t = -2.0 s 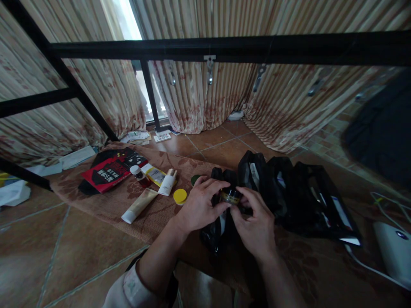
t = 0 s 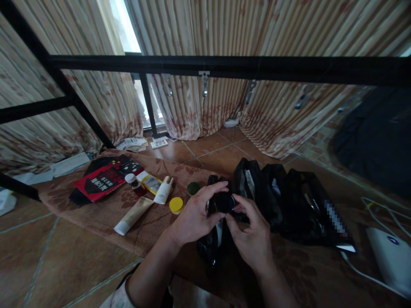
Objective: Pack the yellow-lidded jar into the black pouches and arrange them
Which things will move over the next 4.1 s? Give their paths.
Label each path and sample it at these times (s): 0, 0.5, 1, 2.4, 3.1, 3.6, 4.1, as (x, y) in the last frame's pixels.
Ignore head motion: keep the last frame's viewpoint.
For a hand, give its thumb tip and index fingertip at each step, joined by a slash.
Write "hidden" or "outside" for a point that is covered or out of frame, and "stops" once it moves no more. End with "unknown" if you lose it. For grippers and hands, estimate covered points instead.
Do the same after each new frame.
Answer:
left hand: (221, 214)/(227, 184) (219, 213)/(227, 185) (223, 211)/(225, 186) (223, 215)/(232, 195) (219, 214)/(230, 198) (220, 216)/(228, 193) (221, 217)/(231, 191)

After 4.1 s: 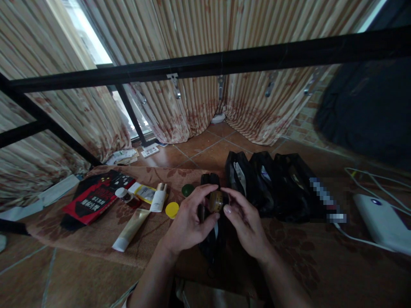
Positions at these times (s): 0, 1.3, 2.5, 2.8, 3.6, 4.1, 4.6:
left hand: (215, 215)/(219, 188) (216, 217)/(215, 183) (202, 216)/(205, 192) (198, 217)/(205, 191) (201, 200)/(201, 187) (204, 196)/(207, 185) (185, 196)/(186, 189)
right hand: (224, 207)/(220, 192) (222, 206)/(224, 189) (219, 220)/(219, 205) (215, 216)/(214, 205) (220, 206)/(228, 193) (226, 204)/(233, 190) (225, 202)/(237, 189)

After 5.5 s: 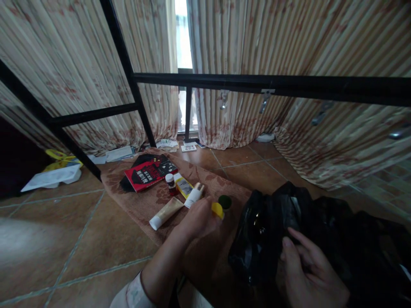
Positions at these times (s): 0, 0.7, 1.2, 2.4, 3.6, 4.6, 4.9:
yellow jar lid: (218, 210) (243, 202) (259, 210) (277, 236) (271, 233) stops
small white cream jar: hidden (244, 214) (261, 224) hidden hidden hidden hidden
left hand: (218, 220)/(219, 212) (236, 200)/(250, 214) (262, 216)/(262, 215) (260, 239)/(278, 222) (253, 236)/(274, 221) (252, 235)/(271, 219) (252, 234)/(271, 219)
right hand: (286, 238)/(290, 232) (282, 238)/(284, 232) (276, 244)/(278, 230) (267, 241)/(283, 228) (263, 240)/(276, 223) stops

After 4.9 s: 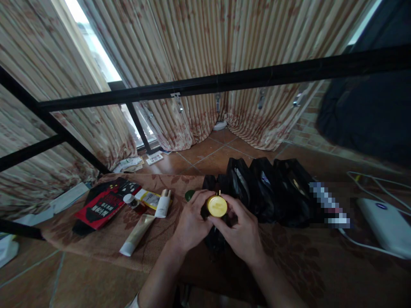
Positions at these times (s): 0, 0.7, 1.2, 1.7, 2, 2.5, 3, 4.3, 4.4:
yellow jar lid: (217, 206) (217, 206) (216, 206) (218, 206) (218, 206) (225, 203) (227, 203) (215, 207) (219, 208)
small white cream jar: hidden hidden hidden hidden hidden (215, 206) (217, 205) (207, 206) (210, 207)
left hand: (209, 215)/(216, 196) (211, 215)/(217, 197) (210, 216)/(217, 198) (211, 215)/(218, 197) (209, 215)/(217, 197) (224, 217)/(220, 196) (218, 212)/(220, 196) (205, 198)/(213, 199) (208, 200)/(214, 199)
right hand: (214, 215)/(219, 198) (214, 215)/(219, 199) (213, 214)/(219, 199) (214, 214)/(219, 200) (214, 214)/(219, 198) (223, 208)/(223, 198) (226, 207)/(221, 203) (217, 221)/(222, 191) (219, 219)/(224, 189)

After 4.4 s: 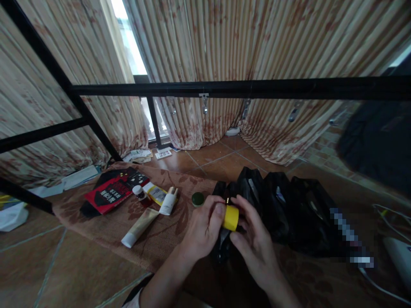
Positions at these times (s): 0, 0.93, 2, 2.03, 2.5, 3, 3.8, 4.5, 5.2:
yellow jar lid: (231, 217) (238, 219) (238, 219) (238, 220) hidden hidden (236, 214) (240, 219) (234, 219)
small white cream jar: (222, 214) (205, 209) (198, 206) (198, 208) (218, 247) (220, 225) (224, 211) (226, 218) (221, 216)
left hand: (221, 207)/(226, 206) (200, 194)/(212, 202) (194, 189)/(207, 204) (194, 189)/(209, 205) (182, 220)/(271, 279) (198, 198)/(229, 212) (230, 216)/(230, 201) (237, 232)/(231, 209) (232, 229)/(229, 208)
right hand: (230, 229)/(239, 198) (234, 227)/(241, 207) stops

